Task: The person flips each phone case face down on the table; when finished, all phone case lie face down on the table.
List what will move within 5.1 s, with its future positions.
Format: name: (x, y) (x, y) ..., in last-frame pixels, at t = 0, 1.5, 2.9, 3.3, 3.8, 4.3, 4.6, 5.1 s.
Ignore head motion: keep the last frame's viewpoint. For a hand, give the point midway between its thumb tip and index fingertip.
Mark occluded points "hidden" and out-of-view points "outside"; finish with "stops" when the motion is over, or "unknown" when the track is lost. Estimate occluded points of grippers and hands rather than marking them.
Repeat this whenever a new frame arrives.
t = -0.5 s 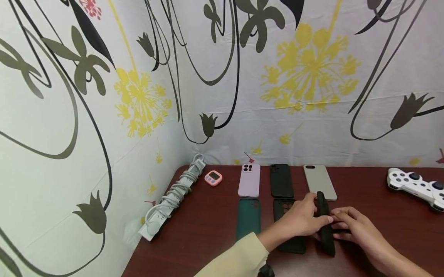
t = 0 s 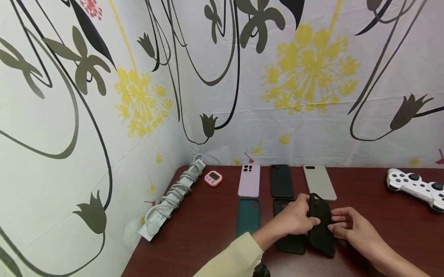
plain black phone case: (321, 225) (334, 226) stops
left hand: (320, 208) (327, 223) (328, 216) (316, 204) (298, 205) (284, 212) (282, 214) (280, 214)
right hand: (334, 216) (344, 214) (345, 216) (343, 207) (324, 209) (309, 215) (303, 217) (302, 218)

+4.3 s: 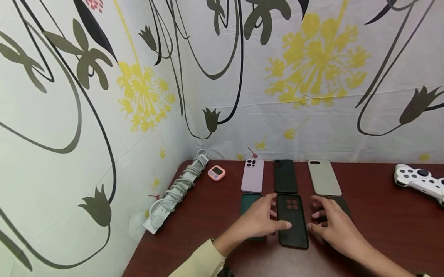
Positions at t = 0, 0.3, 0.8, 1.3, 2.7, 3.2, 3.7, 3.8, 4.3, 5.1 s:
dark phone case with small decoration: (292, 220) (292, 220) (291, 220) (292, 221) (297, 220) (293, 219) (285, 219) (284, 220) (282, 219) (288, 217)
left hand: (288, 207) (285, 210) (284, 210) (283, 210) (300, 207) (296, 204) (286, 199) (284, 198) (280, 199) (282, 201)
right hand: (313, 211) (306, 213) (305, 215) (307, 213) (305, 205) (302, 205) (294, 214) (293, 214) (294, 210) (304, 207)

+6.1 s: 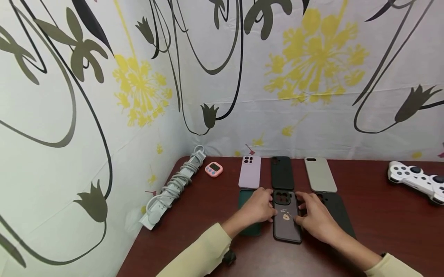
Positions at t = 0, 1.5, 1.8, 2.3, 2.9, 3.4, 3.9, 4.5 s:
left hand: (279, 201) (237, 194) (242, 197) (246, 198) (246, 194) (251, 196) (259, 198) (259, 200)
right hand: (299, 206) (262, 198) (258, 198) (257, 199) (257, 196) (264, 190) (272, 188) (268, 188)

